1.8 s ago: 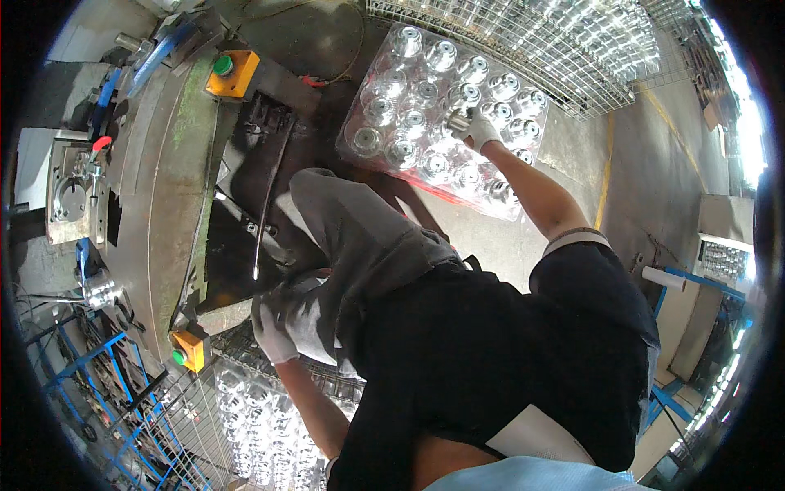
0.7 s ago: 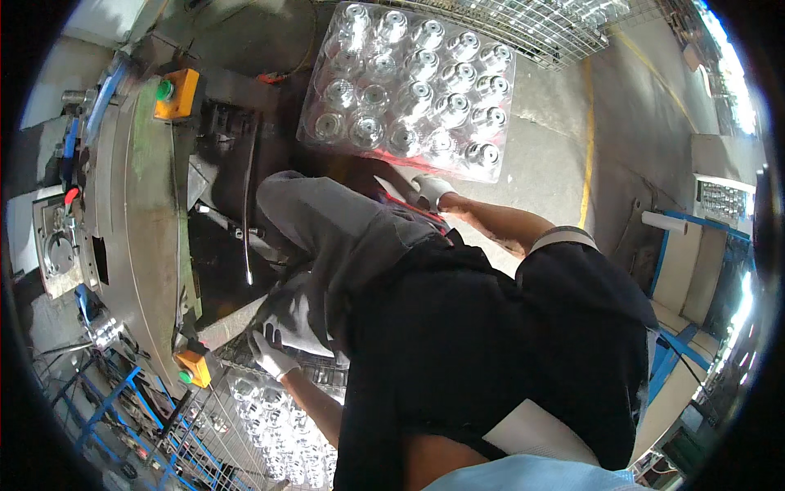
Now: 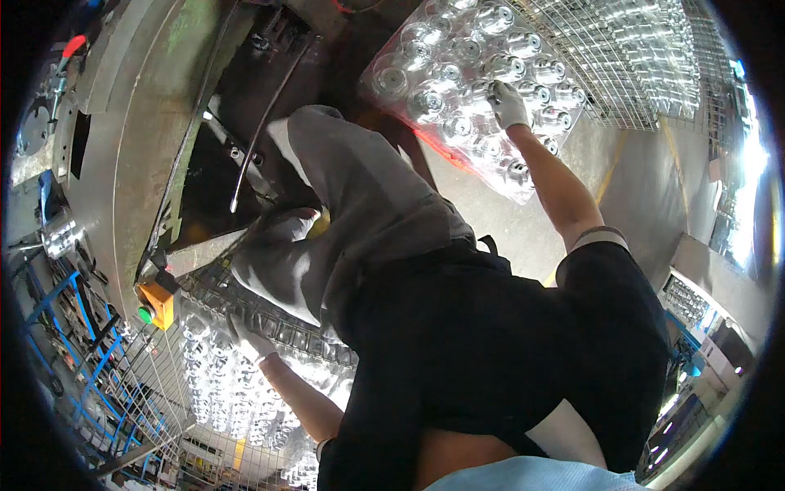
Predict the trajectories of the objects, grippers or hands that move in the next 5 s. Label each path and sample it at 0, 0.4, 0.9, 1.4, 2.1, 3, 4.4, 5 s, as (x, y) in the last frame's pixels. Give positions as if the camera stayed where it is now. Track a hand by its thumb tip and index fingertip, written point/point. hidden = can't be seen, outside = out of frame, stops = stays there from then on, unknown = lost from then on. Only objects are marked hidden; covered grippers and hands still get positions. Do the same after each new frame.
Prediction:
shiny flanged metal cylinder: (495, 95) (486, 96) (480, 94) hidden hidden hidden hidden hidden
shiny flanged metal cylinder: hidden hidden hidden hidden (299, 403) (273, 384) (272, 292) (266, 301)
left hand: (232, 316)/(228, 308) (231, 309)/(231, 303) (229, 299)/(225, 292) (255, 382)/(251, 375) (294, 393)/(295, 394) (279, 390)/(265, 380) (289, 290)/(262, 278) (265, 316)/(253, 284)
right hand: (491, 98)/(494, 83) (483, 101)/(487, 89) (475, 95)/(482, 85) (486, 90)/(493, 80) (495, 48)/(488, 50) (284, 135)/(264, 118) (283, 277)/(267, 263) (270, 278)/(253, 273)

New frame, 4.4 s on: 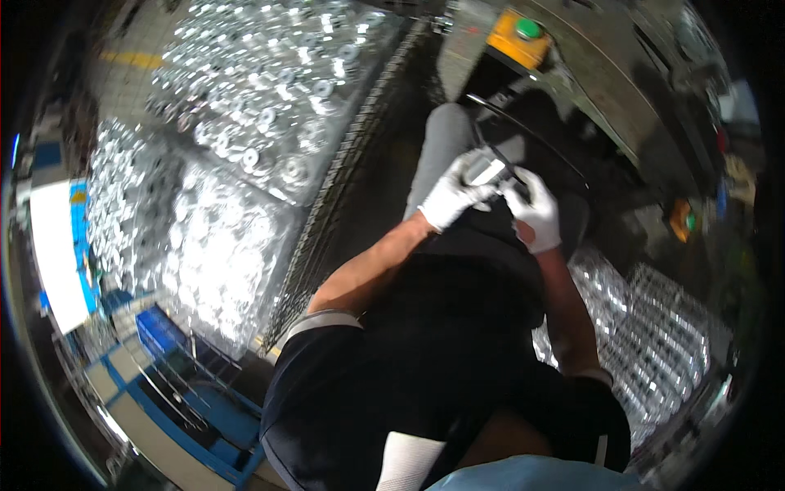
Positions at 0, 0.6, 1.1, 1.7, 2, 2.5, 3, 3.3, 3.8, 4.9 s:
shiny flanged metal cylinder: (488, 169) (493, 168) (643, 92) (685, 39) (684, 34) (682, 34) (691, 41) stops
red-handled toggle clamp: (722, 139) (722, 139) (722, 139) (722, 139) (722, 139) (708, 130) (709, 117) hidden hidden hidden
left hand: (492, 190)/(484, 153) (475, 160)/(485, 144) (632, 90)/(634, 86) (688, 35)/(679, 40) (689, 29)/(678, 37) (689, 32)/(677, 39) (678, 51)/(652, 17) (562, 76)/(539, 18) (554, 87)/(535, 29) (520, 136)/(499, 88)
right hand: (508, 188)/(515, 172) (518, 179)/(522, 162) (618, 196)/(642, 180) (612, 219)/(624, 208) (622, 207)/(635, 195) (723, 119)/(722, 114) (699, 146)/(713, 135) (683, 195)/(696, 191) (678, 210)/(694, 209) (641, 199)/(659, 191)

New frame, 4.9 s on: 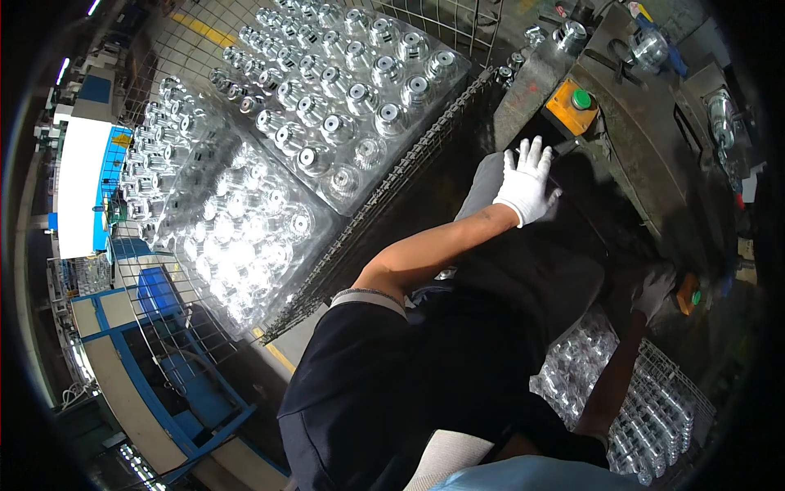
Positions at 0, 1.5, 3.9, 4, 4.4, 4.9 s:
shiny flanged metal cylinder: (721, 122) (721, 122) (519, 398) (510, 393) (508, 384) (544, 377)
shiny flanged metal cylinder: (312, 160) (303, 155) (613, 273) (615, 282) (633, 254) (691, 165)
red-handled toggle clamp: hidden (736, 198) (734, 219) stops
left hand: (556, 194)/(545, 147) (315, 157)/(295, 150) (601, 229)/(604, 231) (595, 258)/(606, 243) (612, 233)/(616, 217) (679, 151)/(682, 145)
right hand: (655, 273)/(672, 266) (735, 193)/(735, 196) (509, 396)/(519, 404) (510, 388)/(516, 392) (502, 382)/(518, 384) (549, 366)/(556, 368)

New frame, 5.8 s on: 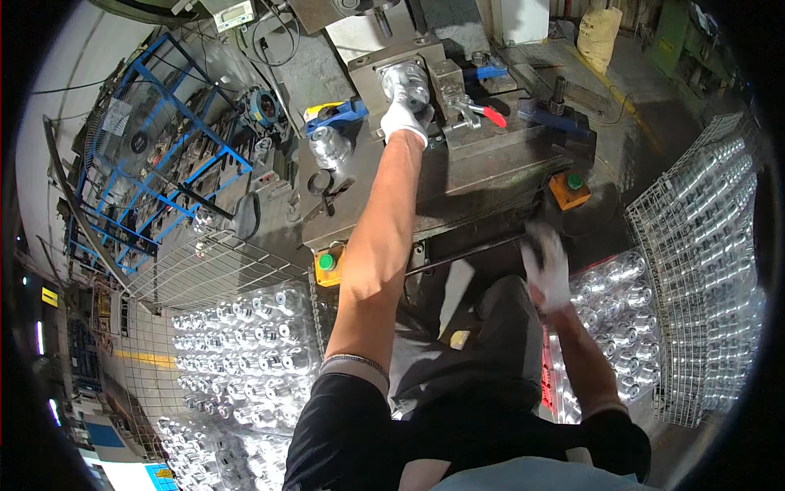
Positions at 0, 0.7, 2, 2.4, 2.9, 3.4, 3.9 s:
shiny flanged metal cylinder: (406, 86) (406, 86) (407, 85) (407, 85) (407, 85) (411, 84) (408, 129)
red-handled toggle clamp: (494, 117) (491, 93) (489, 90) (485, 95) (524, 87) (494, 116) (494, 116)
left hand: (397, 81)/(407, 93) (410, 108)/(402, 115) (351, 325)/(322, 315) (344, 371)/(322, 368) (342, 383)/(328, 381) (283, 385)/(269, 389) (260, 403)/(255, 396)
right hand: (527, 249)/(532, 227) (494, 89)/(490, 72) (534, 201)/(546, 174) (479, 99)/(485, 88) (519, 98)/(526, 88) (399, 101)/(428, 82) (391, 140)/(423, 122)

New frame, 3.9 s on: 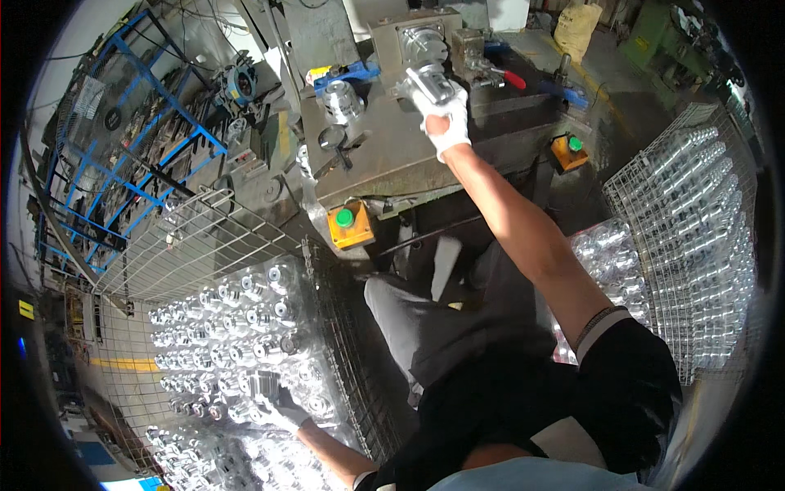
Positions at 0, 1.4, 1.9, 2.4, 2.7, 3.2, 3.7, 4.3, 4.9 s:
shiny flanged metal cylinder: (430, 86) (576, 315) (583, 315) hidden hidden hidden hidden hidden hidden
shiny flanged metal cylinder: (264, 387) (475, 273) (468, 241) (427, 77) (431, 51) stops
red-handled toggle clamp: (514, 80) (514, 80) (514, 80) (514, 80) (514, 80) (503, 76) (502, 61) stops
left hand: (261, 396)/(253, 389) (479, 282)/(447, 256) (432, 242)/(449, 229) (417, 71)/(420, 73) (420, 47)/(424, 58) (417, 44)/(424, 58) (379, 77)/(375, 86) (379, 238)/(342, 209) (302, 366)/(299, 366)
right hand: (412, 96)/(439, 83) (569, 326)/(582, 310) (575, 322)/(589, 303) (556, 283)/(566, 265) (545, 264)/(550, 246) (502, 70)/(503, 49) (523, 66)/(523, 54) (562, 152)/(574, 130) (554, 191)/(558, 173)

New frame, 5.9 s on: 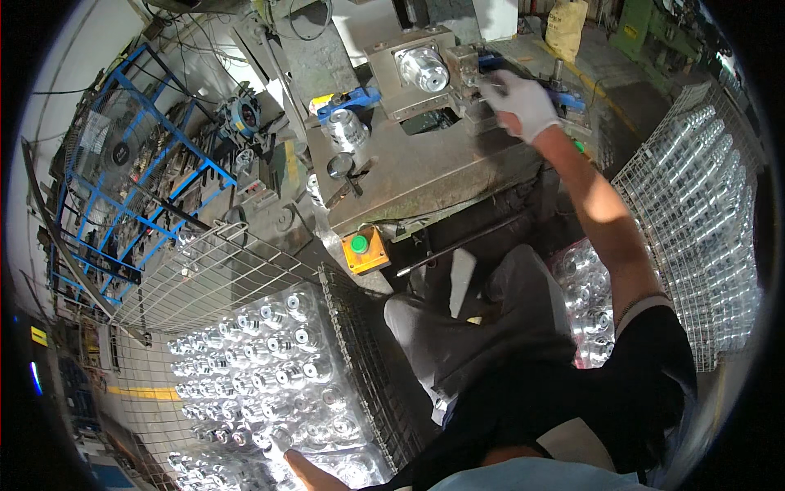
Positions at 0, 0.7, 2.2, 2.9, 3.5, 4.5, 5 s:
shiny flanged metal cylinder: (424, 69) (427, 114) (614, 237) hidden hidden hidden hidden
shiny flanged metal cylinder: (272, 437) (289, 389) (432, 175) (422, 75) (416, 74) (424, 70) (424, 70)
red-handled toggle clamp: (495, 88) (511, 91) (511, 91) (511, 91) (500, 85) (493, 73) (493, 73)
left hand: (259, 429)/(255, 434) (278, 410)/(273, 391) (425, 187)/(414, 170) (419, 69)/(420, 81) (410, 68)/(418, 79) (394, 265)/(358, 236) (393, 265)/(359, 240)
right hand: (483, 92)/(489, 88) (415, 127)/(437, 109) (607, 234)/(620, 218) (558, 228)/(564, 208) (493, 62)/(489, 45) (565, 162)/(572, 140) (562, 165)/(571, 141)

